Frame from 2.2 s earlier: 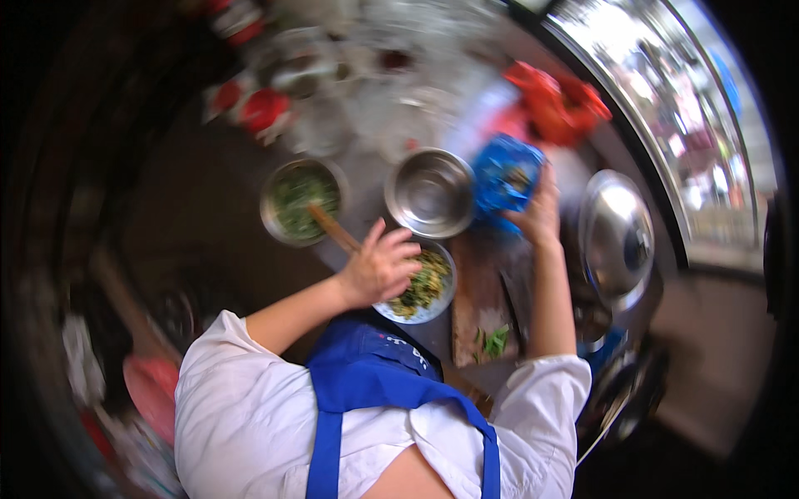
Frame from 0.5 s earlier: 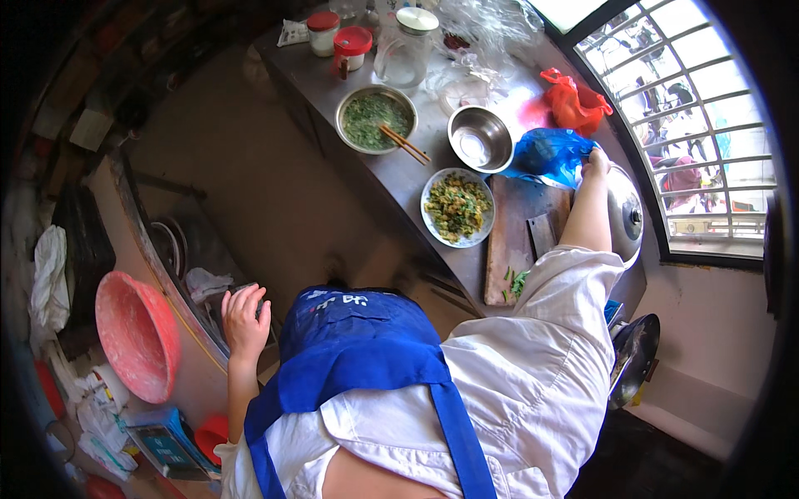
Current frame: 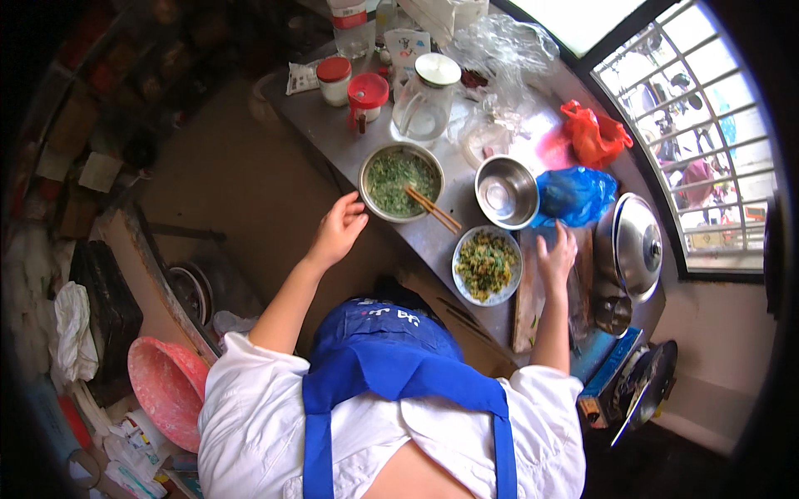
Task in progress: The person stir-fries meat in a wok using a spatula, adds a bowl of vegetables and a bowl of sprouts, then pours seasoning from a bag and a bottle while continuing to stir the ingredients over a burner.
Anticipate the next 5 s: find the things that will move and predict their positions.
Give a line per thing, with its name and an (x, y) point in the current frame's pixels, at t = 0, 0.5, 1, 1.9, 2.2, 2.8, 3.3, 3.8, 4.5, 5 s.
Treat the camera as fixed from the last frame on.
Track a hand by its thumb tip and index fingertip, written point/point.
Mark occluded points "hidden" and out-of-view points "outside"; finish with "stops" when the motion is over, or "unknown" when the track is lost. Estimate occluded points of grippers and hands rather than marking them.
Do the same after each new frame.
white seasoning bag: (406, 52) hidden hidden (671, 463) (681, 435) (684, 430) (683, 421) (680, 421) (663, 437) (659, 383)
long metal spatula: (630, 412) (630, 412) (630, 412) (640, 411) (646, 415) (643, 416) (646, 411) (649, 410) (641, 404) (643, 398)
left hand: (362, 218)/(357, 198) (403, 36)/(403, 25) (563, 65)/(560, 61) (618, 421)/(615, 423) (615, 426)/(612, 427) (610, 423)/(603, 424) (611, 418)/(602, 417) (615, 411)/(607, 413) (614, 399)/(609, 401) (621, 365)/(630, 347)
right hand: (541, 238)/(559, 222) (533, 268)/(548, 257) (541, 344)/(551, 342) (652, 453)/(644, 458) (663, 430)/(656, 436) (668, 431)/(660, 439) (671, 421)/(663, 429) (675, 422)/(669, 427) (659, 442)/(652, 448) (648, 393)/(640, 388)

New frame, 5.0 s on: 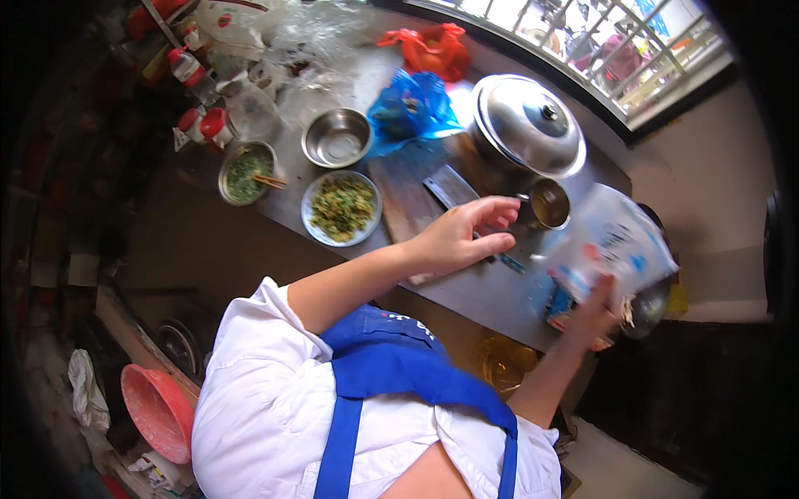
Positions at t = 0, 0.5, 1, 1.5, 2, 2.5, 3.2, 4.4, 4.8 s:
white seasoning bag: (607, 247) (304, 94) (329, 82) stops
long metal spatula: (611, 284) (607, 272) (642, 317) (654, 310) (651, 357) (673, 341) (673, 294) (667, 307) (673, 284)
black wok with wooden handle: (647, 293) (647, 293) (647, 293) (639, 281) stops
left hand: (504, 238)/(515, 211) (299, 87)/(298, 88) (540, 231)/(543, 232) (582, 293)/(579, 303) (582, 293)/(580, 304) (578, 294)/(574, 305) (570, 290)/(573, 312) stops
right hand: (606, 272)/(595, 271) (565, 238)/(587, 230) (632, 364)/(640, 348) (646, 351)/(652, 335) (648, 411)/(653, 392) (693, 362)/(691, 368) (684, 324)/(685, 330) (677, 340)/(678, 347) (681, 314)/(683, 320)

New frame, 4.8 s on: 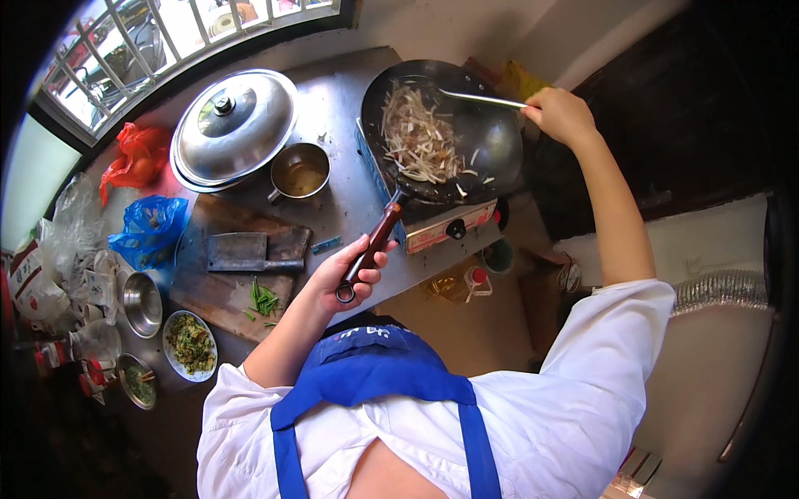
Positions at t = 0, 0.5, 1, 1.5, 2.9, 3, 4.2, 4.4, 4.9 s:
long metal spatula: (482, 99) (470, 133) (510, 135) (480, 97) (476, 166) (473, 160) (541, 156) (497, 126) (480, 100)
left hand: (361, 235)/(391, 243) (366, 234)/(393, 243) (366, 234)/(393, 244) (361, 236)/(391, 245) (362, 233)/(391, 243) (366, 234)/(393, 245) (363, 235)/(392, 243) (360, 233)/(390, 240) (353, 259)/(370, 253)
right hand: (527, 114)/(538, 115) (526, 132)/(537, 128) (553, 149)/(567, 158) (529, 113)/(536, 112) (542, 189)/(540, 186) (531, 186)/(532, 185) (582, 155)/(595, 171) (538, 138)/(553, 149) (527, 108)/(540, 111)

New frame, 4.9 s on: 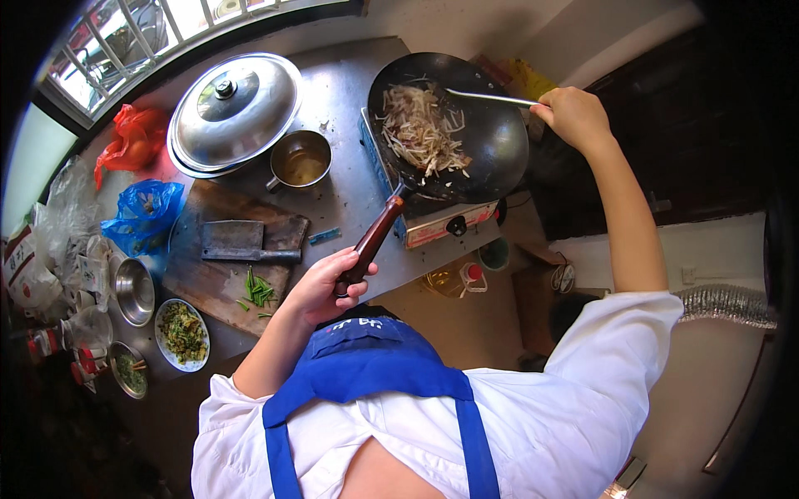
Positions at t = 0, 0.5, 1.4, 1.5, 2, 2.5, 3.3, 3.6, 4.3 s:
long metal spatula: (492, 97) (503, 123) (487, 96) (475, 115) (501, 165) (499, 155) (492, 178) stops
left hand: (354, 253)/(370, 247) (345, 245)/(370, 267) (331, 324)/(333, 315) (313, 335)/(316, 327) (325, 351)/(320, 335) (289, 370)/(285, 362) (257, 477)/(240, 472) (142, 429)/(130, 430) (35, 297)/(36, 301)
right hand: (539, 109)/(551, 113) (546, 117)/(560, 120) (531, 115)/(540, 120) (529, 144)/(531, 134) (552, 207)/(546, 183) (539, 205)/(535, 182) (128, 407)/(114, 405) (101, 389)/(90, 387) (96, 412)/(88, 402)

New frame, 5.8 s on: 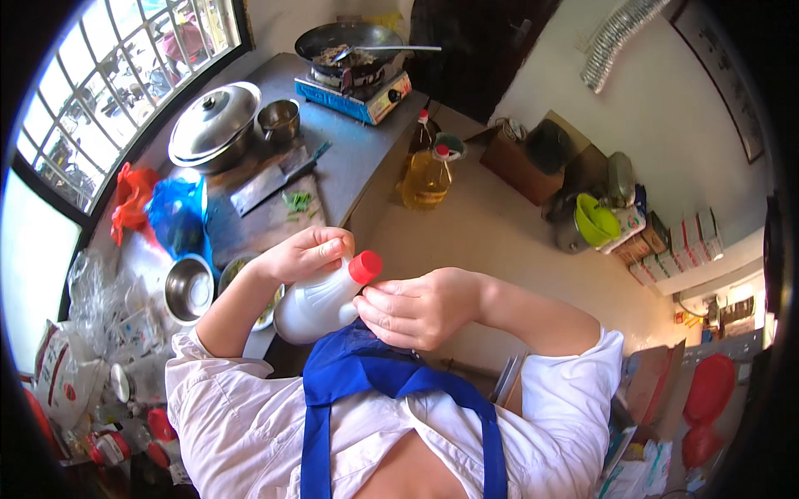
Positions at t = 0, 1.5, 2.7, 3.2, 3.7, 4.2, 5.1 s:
translucent bottle with red top and spout: (322, 299) (304, 53) (315, 46) (342, 47) (334, 32) (306, 18) outside
small red spout cap: (363, 294) (441, 40) (472, 86) (480, 97) (494, 104) (418, 44) (218, 425)
left hand: (343, 243)/(344, 268) (314, 26)/(305, 37) (334, 29)/(320, 33) (365, 28)/(352, 32) (352, 17)/(339, 21) (272, 1)/(273, 11) (219, 458)/(232, 451)
right hand: (390, 321)/(375, 311) (445, 45)/(444, 39) (474, 88)/(473, 83) (482, 98)/(482, 94) (495, 106)/(495, 101) (418, 49)/(417, 42) (225, 424)/(210, 422)

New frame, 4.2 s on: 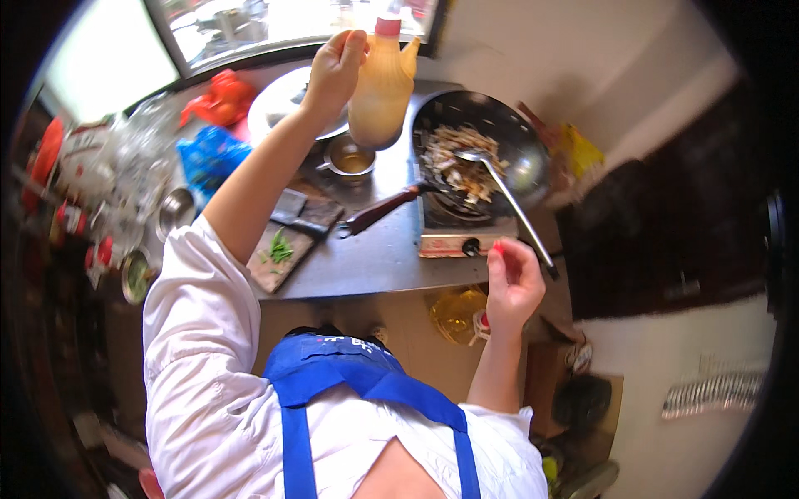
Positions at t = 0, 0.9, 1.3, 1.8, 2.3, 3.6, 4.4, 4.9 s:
long metal spatula: (512, 202) (512, 202) (512, 202) (512, 202) (512, 202) (486, 146) (510, 158) (537, 179)
translucent bottle with red top and spout: (380, 90) (67, 350) (45, 295) (76, 220) (88, 230) (98, 189) stops
small red spout cap: (499, 247) (96, 316) (76, 273) hidden hidden hidden hidden hidden
left hand: (359, 33)/(369, 46) (87, 323)/(97, 326) (65, 284)/(72, 288) (81, 217)/(85, 218) (89, 217)/(81, 214) (377, 202)/(403, 217) (382, 209)/(405, 221) (382, 208)/(405, 221)
right hand: (492, 253)/(502, 243) (98, 320)/(95, 310) (78, 277)/(72, 268) (119, 258)/(116, 238) (234, 369)/(241, 364) (532, 159)/(535, 164) (558, 154)/(562, 158) (571, 207)/(568, 202)

